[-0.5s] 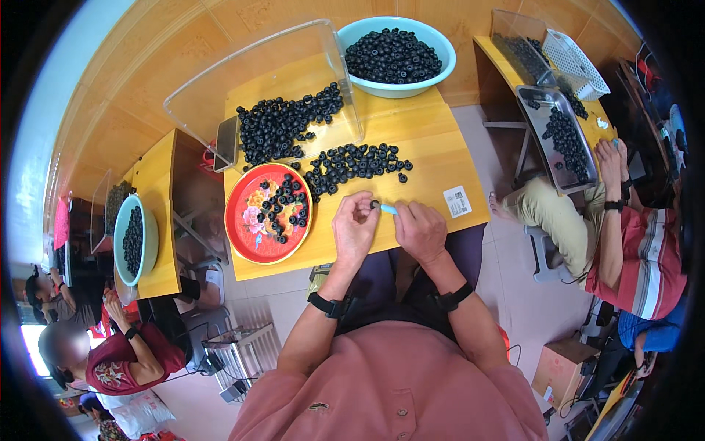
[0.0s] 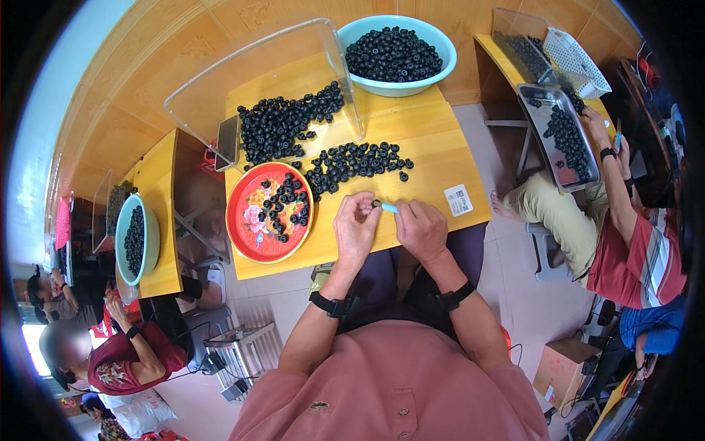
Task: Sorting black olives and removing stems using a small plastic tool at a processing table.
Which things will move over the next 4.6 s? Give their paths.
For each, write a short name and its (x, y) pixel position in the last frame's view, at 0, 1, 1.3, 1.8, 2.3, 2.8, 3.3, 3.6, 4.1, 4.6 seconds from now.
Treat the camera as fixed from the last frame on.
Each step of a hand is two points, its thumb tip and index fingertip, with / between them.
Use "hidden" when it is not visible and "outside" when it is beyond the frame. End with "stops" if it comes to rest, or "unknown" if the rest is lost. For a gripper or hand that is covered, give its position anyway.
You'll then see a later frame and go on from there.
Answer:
black olive: hidden (362, 188) (362, 188) (364, 188) (366, 197) (377, 202) (378, 203) (378, 204) hidden hidden
left hand: (378, 209)/(371, 195) (348, 212)/(344, 204) (307, 200)/(303, 189) (366, 193)/(358, 183) (371, 202)/(369, 189) (378, 207)/(374, 190) (379, 208)/(372, 192) (380, 206)/(369, 197) (336, 210)/(333, 204) (351, 187)/(338, 179)

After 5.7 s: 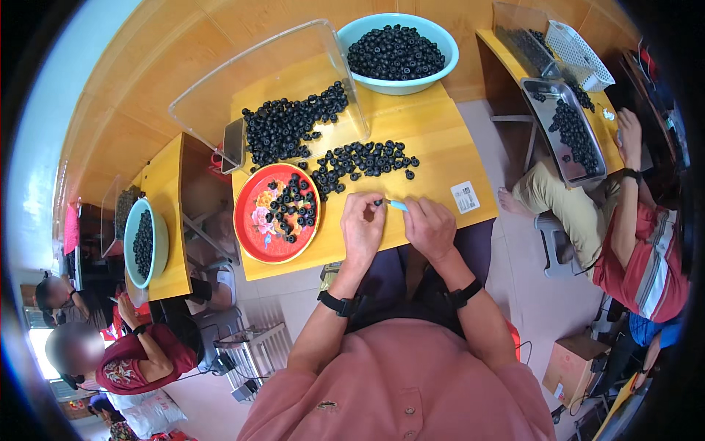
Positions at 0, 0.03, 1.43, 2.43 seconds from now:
left hand: (381, 206)/(378, 195) (381, 206)/(379, 195) (385, 207)/(374, 196) (341, 190)/(338, 180)

